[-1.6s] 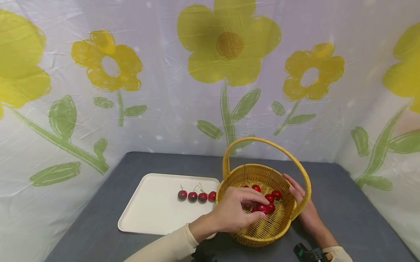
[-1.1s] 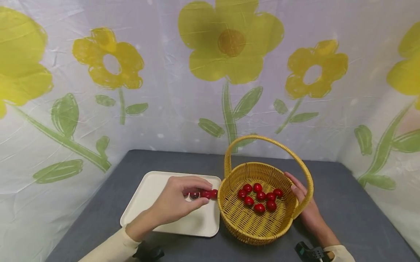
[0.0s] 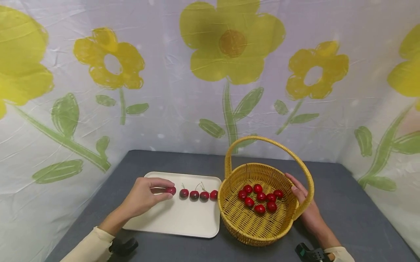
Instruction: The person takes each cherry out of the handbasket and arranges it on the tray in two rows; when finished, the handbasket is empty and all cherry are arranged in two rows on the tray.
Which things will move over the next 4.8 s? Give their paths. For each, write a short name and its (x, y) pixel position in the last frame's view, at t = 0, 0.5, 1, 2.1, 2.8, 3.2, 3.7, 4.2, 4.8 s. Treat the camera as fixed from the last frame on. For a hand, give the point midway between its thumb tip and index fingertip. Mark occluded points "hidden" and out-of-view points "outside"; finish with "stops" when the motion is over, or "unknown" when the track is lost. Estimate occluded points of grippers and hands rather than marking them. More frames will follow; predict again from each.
red cherry: (259, 210) (259, 210) (259, 210) (259, 210) (259, 210) (261, 209) (262, 212) (274, 211) (239, 214)
left hand: (170, 191) (173, 191) (175, 193) (213, 196) (258, 207) (256, 211) (257, 215) (271, 211) (236, 214)

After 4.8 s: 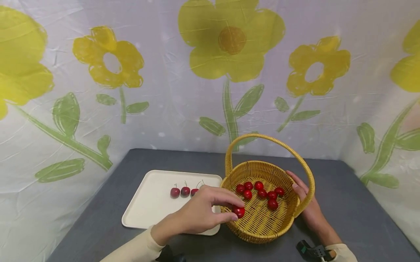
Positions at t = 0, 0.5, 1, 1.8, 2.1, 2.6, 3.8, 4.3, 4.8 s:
red cherry: (239, 212) (184, 195) (160, 191) (165, 190) stops
left hand: (236, 212) (181, 195) (159, 191) (163, 191) (165, 191) (163, 187) (264, 194) (266, 210) (267, 214)

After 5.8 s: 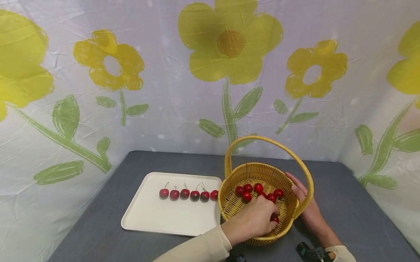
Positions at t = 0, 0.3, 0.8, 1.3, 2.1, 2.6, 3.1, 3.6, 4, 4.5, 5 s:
red cherry: (275, 219) (274, 219) (276, 217) (285, 216) (229, 213) (157, 184) (149, 187) (153, 192) stops
left hand: (272, 221) (270, 221) (273, 218) (283, 214) (228, 213) (155, 185) (148, 187) (153, 192) (155, 192) (157, 186) (185, 188)

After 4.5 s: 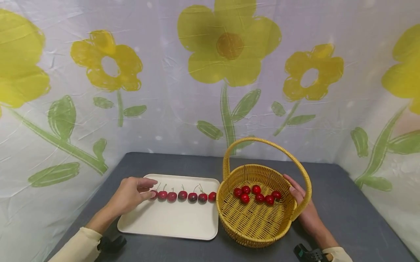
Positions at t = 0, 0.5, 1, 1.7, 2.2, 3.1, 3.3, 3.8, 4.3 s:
red cherry: (245, 199) (245, 199) (245, 199) (245, 200) (248, 205) (242, 208) (225, 210) (186, 215) (201, 224)
left hand: (154, 188) (183, 190) (230, 198) (243, 199) (244, 206) (241, 208) (224, 209) (185, 214) (201, 224)

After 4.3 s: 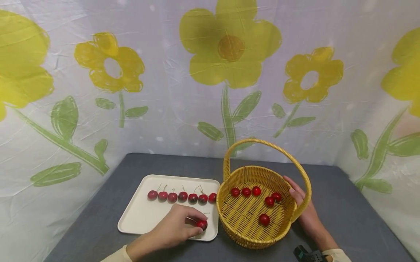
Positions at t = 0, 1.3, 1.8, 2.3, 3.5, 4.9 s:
red cherry: (201, 225) (211, 230) stops
red cherry: (264, 220) (264, 220) (264, 220) (264, 220) (261, 219) (271, 209)
left hand: (201, 224) (211, 230) (206, 217) (228, 211) (258, 220) (272, 209)

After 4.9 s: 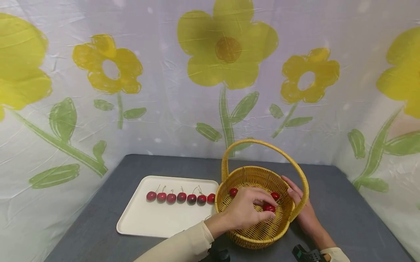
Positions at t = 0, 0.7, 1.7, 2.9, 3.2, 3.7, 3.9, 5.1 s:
red cherry: (269, 209) (209, 207) (197, 231) stops
red cherry: (268, 202) (268, 202) (268, 202) (268, 202) (268, 202) (270, 205) (269, 208) (242, 209)
left hand: (271, 209) (214, 206) (198, 230) (257, 198) (263, 197) (264, 204) (264, 206) (241, 209)

